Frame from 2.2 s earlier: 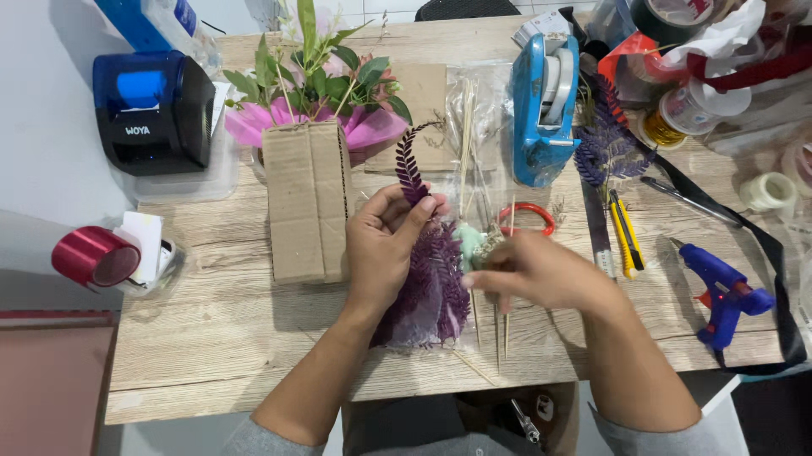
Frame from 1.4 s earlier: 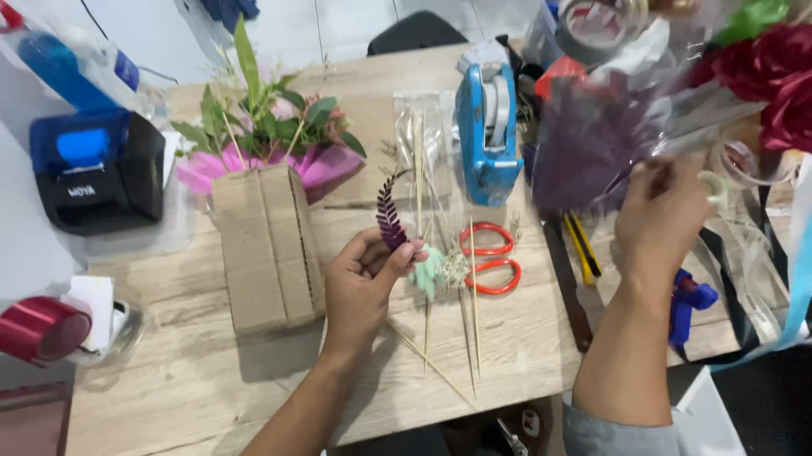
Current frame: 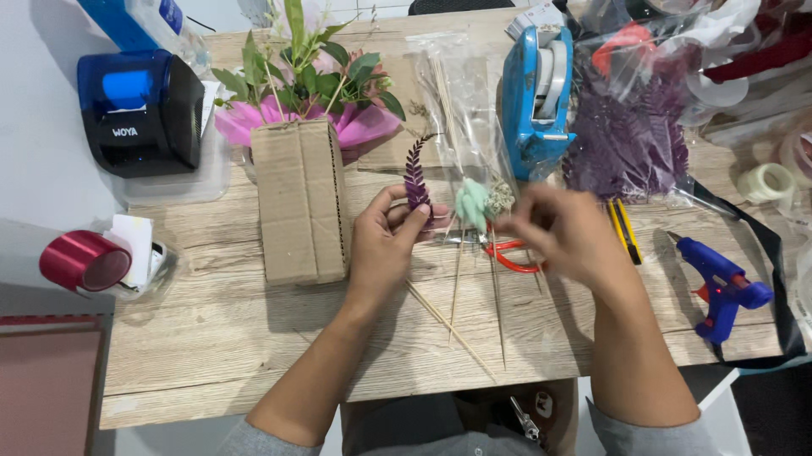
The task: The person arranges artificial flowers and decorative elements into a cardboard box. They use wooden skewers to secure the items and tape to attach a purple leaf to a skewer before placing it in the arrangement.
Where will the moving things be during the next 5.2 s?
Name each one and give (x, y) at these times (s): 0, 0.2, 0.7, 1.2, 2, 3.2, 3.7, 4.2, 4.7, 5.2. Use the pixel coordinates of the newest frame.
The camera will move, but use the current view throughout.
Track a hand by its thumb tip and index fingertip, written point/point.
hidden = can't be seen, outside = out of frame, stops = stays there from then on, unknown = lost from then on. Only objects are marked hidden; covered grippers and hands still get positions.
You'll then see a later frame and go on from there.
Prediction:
purple fern leaf: (416, 177) (410, 173) (407, 173) (404, 167) (396, 167) (398, 187) (406, 193) (404, 194) (409, 195) (421, 195)
short wooden skewer: hidden hidden hidden hidden (446, 231) (465, 231) (468, 226) (468, 216) (468, 224) (471, 224)
long wooden skewer: (452, 332) (452, 332) (452, 332) (452, 332) (454, 336) (477, 298) stops
skewer with dried grass sprig: (533, 260) (524, 252) (505, 234) (490, 219) (528, 246) stops
left hand: (426, 208)/(427, 191) (422, 203)/(420, 187) (420, 202)/(417, 186) (416, 201)/(410, 183) (409, 196)/(401, 179) (430, 202)/(427, 191) (438, 212)/(433, 206) (433, 212)/(430, 207) (438, 213)/(435, 208) (453, 224)/(441, 204)
right hand: (500, 232)/(513, 231) (454, 278)/(460, 271) (462, 248)/(446, 233) (508, 185)/(503, 179) (424, 294)/(424, 278) (468, 222)/(464, 212) (463, 229)/(457, 215) (475, 221)/(469, 207) (469, 230)/(460, 218) (468, 226)/(461, 219)

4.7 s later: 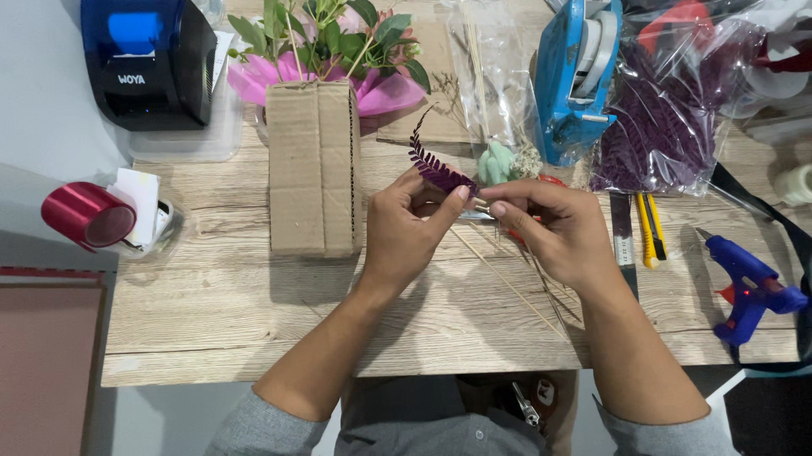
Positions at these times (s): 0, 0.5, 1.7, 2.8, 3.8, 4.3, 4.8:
short wooden skewer: (495, 203) (498, 203) (511, 204) stops
left hand: (465, 189)/(461, 183) (480, 201)/(467, 180) (474, 195)/(455, 165) stops
right hand: (495, 209)/(487, 196) (495, 205)/(488, 197) (593, 103)/(592, 108) (595, 133)/(597, 142) (603, 111)/(591, 119) (597, 130)/(598, 153) (620, 135)/(618, 155)

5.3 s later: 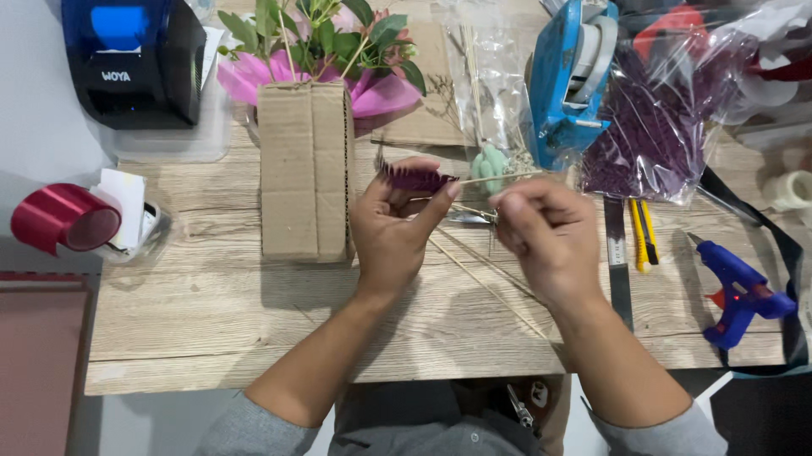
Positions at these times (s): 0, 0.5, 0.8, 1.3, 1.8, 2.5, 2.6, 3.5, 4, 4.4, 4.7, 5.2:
purple fern leaf: (412, 179) (416, 195) (419, 204) (439, 233) (433, 184) (482, 156) (481, 153) (424, 148) (441, 155) (437, 140) (422, 159) (433, 148)
short wooden skewer: (497, 177) (518, 179) (516, 180) (512, 176) (503, 205) hidden hidden (477, 205) (473, 205) (472, 215) (474, 218) (473, 231)
left hand: (462, 187)/(438, 164) (471, 192)/(446, 172) (476, 201)/(450, 177) (480, 205)/(465, 190) (475, 209)/(444, 151) (493, 213)/(480, 181) (488, 208)/(480, 188) (465, 190)/(468, 185) (473, 200)/(473, 183) (468, 212)/(457, 163) (466, 215)/(451, 162) (464, 210)/(446, 156)
right hand: (509, 198)/(498, 196) (481, 202)/(472, 201) (479, 202)/(467, 203) (482, 203)/(464, 192) (480, 200)/(483, 193) (489, 200)/(489, 198) (489, 199)/(490, 196) (478, 205)/(483, 200) (483, 211)/(472, 211) (481, 219)/(470, 223) (480, 224)/(468, 238) (472, 226)/(463, 237)

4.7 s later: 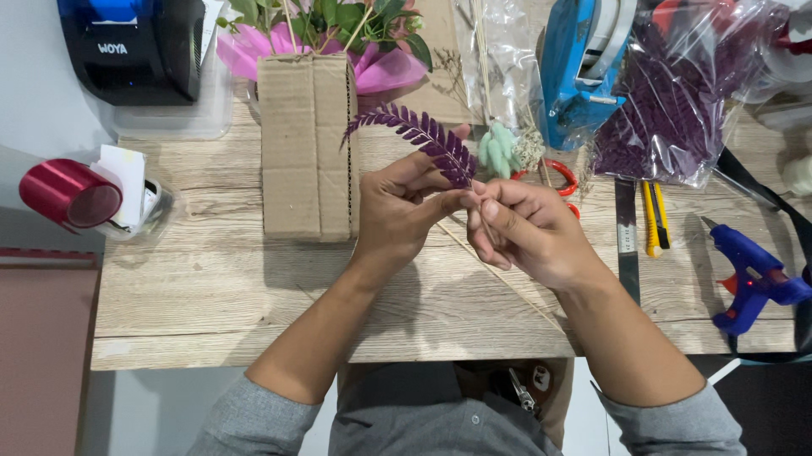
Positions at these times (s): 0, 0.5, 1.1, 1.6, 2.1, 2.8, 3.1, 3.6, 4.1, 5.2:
purple fern leaf: (425, 134) (436, 122) (479, 90) (460, 73) (508, 56) hidden hidden hidden outside outside
cardboard box with flower arrangement: (308, 118) (308, 118) (308, 118) (309, 119) (353, 120) (416, 156) (435, 171) (447, 186) (435, 187) (437, 169)
short wooden skewer: (478, 196) (476, 209) (489, 194) (478, 177) hidden hidden hidden (488, 107) (382, 50) (529, 60)
left hand: (469, 193)/(455, 138) (467, 187)/(450, 131) (468, 173)/(438, 100) (314, 96)/(264, 83) (351, 112)/(318, 82) (416, 158)/(370, 119) (430, 172)/(388, 123) (453, 193)/(403, 131) (454, 206)/(400, 138) (423, 189)/(388, 119)
right hand: (484, 202)/(472, 216) (476, 203)/(466, 215) (485, 183)/(473, 176) (482, 177)/(468, 175) (510, 157)/(495, 156) (539, 143)/(523, 140) (530, 146)/(516, 143) (497, 25)/(486, 17) (402, 66)/(391, 57) (538, 59)/(526, 53)

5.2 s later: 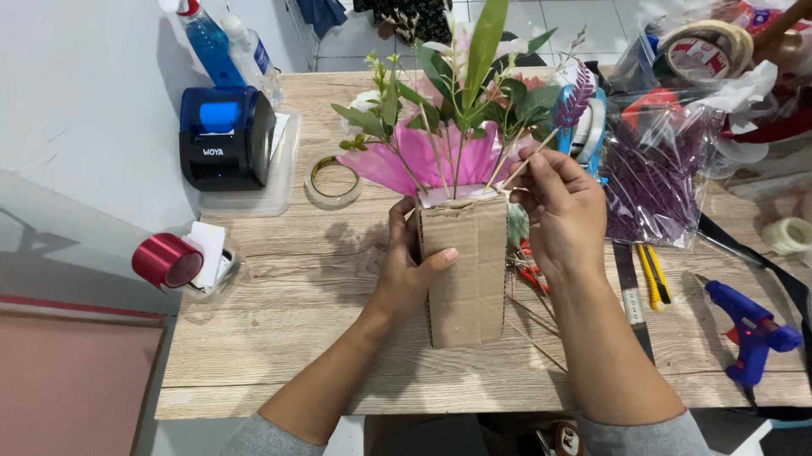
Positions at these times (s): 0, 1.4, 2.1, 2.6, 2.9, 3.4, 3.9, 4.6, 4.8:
purple fern leaf: (575, 99) (564, 119) (419, 85) hidden hidden hidden (251, 78) (206, 124) (223, 134)
cardboard box with flower arrangement: (462, 238) (461, 241) (407, 185) (430, 195) (444, 206) (427, 164) (446, 162) (433, 212) (412, 250)
short wooden skewer: (529, 158) (510, 179) hidden hidden hidden hidden hidden hidden hidden
mint green flower pick: (516, 224) (516, 224) (516, 224) (516, 224) (516, 224) (516, 224) (516, 224) (505, 186) (503, 180)
left hand: (453, 254)/(422, 201) (456, 259)/(423, 202) (394, 209)/(358, 176) (474, 252)/(448, 201) (396, 187)/(371, 170) (300, 112)/(287, 118) (279, 206)/(309, 124) (239, 240)/(290, 158) (199, 205)/(311, 137)
right hand: (535, 158)/(526, 153) (514, 181)/(509, 182) (426, 248)/(457, 182) (477, 221)/(462, 195) (500, 157)/(494, 144) (566, 45)/(489, 50) (679, 99)/(574, 39) (683, 139)/(547, 111) (644, 122)/(516, 89)

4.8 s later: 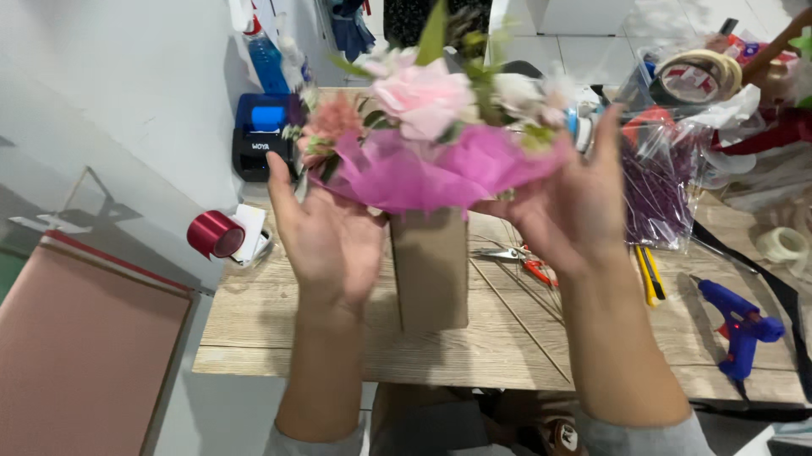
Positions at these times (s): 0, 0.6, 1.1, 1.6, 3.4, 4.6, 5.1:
cardboard box with flower arrangement: (429, 222) (400, 222) (365, 205) (368, 213) stops
left hand: (273, 160)/(356, 119) (448, 274)/(379, 182) (414, 226)/(384, 167) (500, 229)/(498, 228) unknown
right hand: (612, 108)/(518, 87) (518, 178)/(517, 173) (511, 222)/(519, 223) (521, 211)/(521, 211) (523, 205)/(528, 217) (511, 209)/(511, 213) (511, 207)/(511, 212)

